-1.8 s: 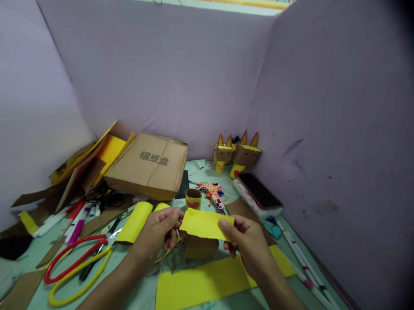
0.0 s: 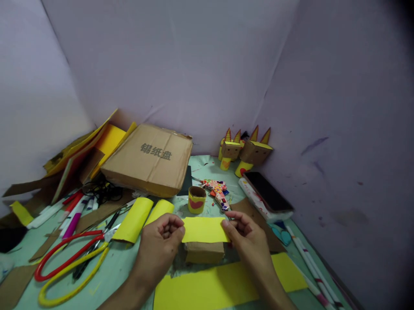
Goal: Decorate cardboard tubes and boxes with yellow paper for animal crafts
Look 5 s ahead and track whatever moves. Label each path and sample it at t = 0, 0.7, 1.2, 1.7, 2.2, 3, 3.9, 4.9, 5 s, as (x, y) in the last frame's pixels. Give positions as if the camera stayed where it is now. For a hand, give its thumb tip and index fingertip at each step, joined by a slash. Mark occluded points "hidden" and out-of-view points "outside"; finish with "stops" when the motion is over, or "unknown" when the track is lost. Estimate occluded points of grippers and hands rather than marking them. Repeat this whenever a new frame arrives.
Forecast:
short yellow paper piece: (205, 230) (204, 228) (203, 228) (203, 228) (203, 228) (198, 230) stops
left hand: (185, 227)/(182, 228) (187, 226)/(187, 226) (189, 226)/(183, 227) (190, 225)/(183, 227) (189, 227)/(182, 224) (182, 223)/(174, 221) (193, 223)/(181, 237) (191, 223)/(180, 241) (191, 225)/(182, 242)
right hand: (222, 219)/(225, 216) (221, 220)/(221, 221) (220, 223)/(219, 224) (221, 223)/(220, 225) (222, 223)/(222, 222) (220, 224)/(220, 218) (221, 218)/(216, 221) stops

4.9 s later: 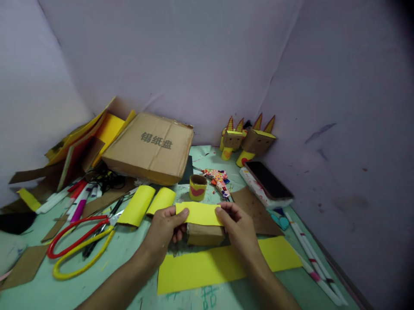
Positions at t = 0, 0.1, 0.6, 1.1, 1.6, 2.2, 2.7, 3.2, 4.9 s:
long yellow paper strip: (228, 263) (228, 263) (228, 263) (231, 269) (231, 282) (229, 273) (247, 233) (176, 300) (148, 214)
left hand: (192, 207)/(182, 223) (192, 209)/(183, 225) (165, 209)/(169, 233) (165, 281)/(173, 261) (170, 256)/(172, 250) (172, 245)/(169, 251) outside/(188, 285) (131, 252)/(120, 189) (161, 216)/(148, 224)
right hand: (217, 206)/(217, 207) (217, 206)/(217, 207) (239, 209)/(237, 210) (237, 268)/(226, 248) (252, 269)/(256, 287) (255, 255)/(255, 270) (259, 275)/(253, 262) outside (226, 218)/(231, 231)

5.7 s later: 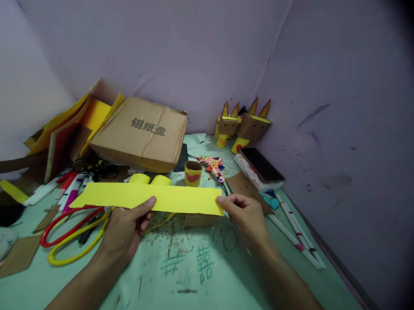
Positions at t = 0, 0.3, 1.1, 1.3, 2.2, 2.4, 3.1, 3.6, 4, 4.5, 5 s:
short yellow paper piece: (193, 197) (193, 197) (202, 188) (221, 238) (217, 255) stops
long yellow paper strip: (150, 198) (154, 202) (147, 204) (145, 205) (152, 199) (149, 199) (157, 206) stops
left hand: (160, 199)/(145, 209) (157, 205)/(142, 218) unknown
right hand: (217, 196)/(222, 207) (219, 203)/(226, 215) (221, 190)/(224, 194) (238, 245)/(246, 244) (217, 202)/(224, 213) (217, 200)/(223, 210) (215, 202)/(221, 211) (216, 203)/(223, 213) (219, 201)/(213, 191) (216, 202)/(211, 192) (216, 199)/(213, 191)

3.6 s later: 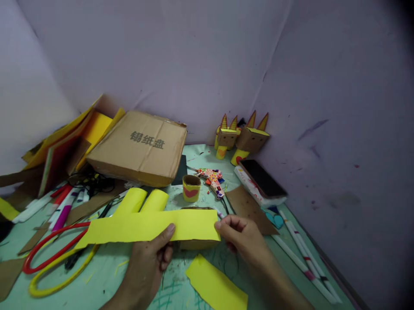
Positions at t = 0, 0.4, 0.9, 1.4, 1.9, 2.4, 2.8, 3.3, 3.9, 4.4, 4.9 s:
long yellow paper strip: (150, 226) (149, 226) (149, 226) (150, 228) (151, 224) (158, 218) (153, 221) (150, 221) (146, 225) (146, 224) (149, 224)
left hand: (178, 223)/(167, 231) (179, 222)/(170, 236) (180, 221)/(171, 244) (180, 222)/(172, 244) (178, 219)/(168, 236) (177, 215)/(166, 234) (178, 218)/(168, 241) (178, 218)/(168, 246) stops
right hand: (216, 223)/(223, 235) (219, 221)/(212, 209) (216, 222)/(210, 209) (215, 219)/(212, 208) (214, 215)/(217, 208) (215, 214)/(219, 207) (216, 217)/(211, 208) (217, 217)/(211, 209) (216, 218)/(209, 210) (217, 218)/(211, 209) (217, 221)/(213, 216)

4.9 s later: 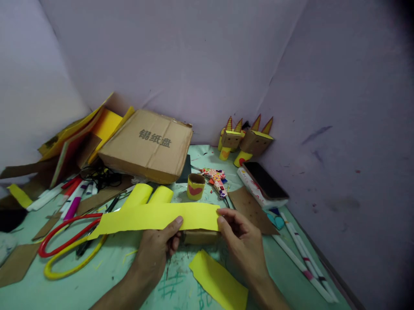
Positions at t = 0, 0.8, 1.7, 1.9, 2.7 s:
left hand: (184, 215)/(177, 238) (181, 220)/(172, 253) (186, 222)/(181, 236) stops
right hand: (220, 218)/(217, 213) (221, 217)/(218, 213) (220, 216)/(218, 212) (220, 216)/(219, 214) (219, 216)/(215, 205)

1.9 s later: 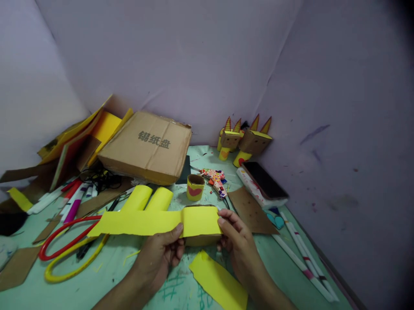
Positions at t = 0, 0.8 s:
right hand: (219, 216)/(218, 214) (219, 216)/(215, 206)

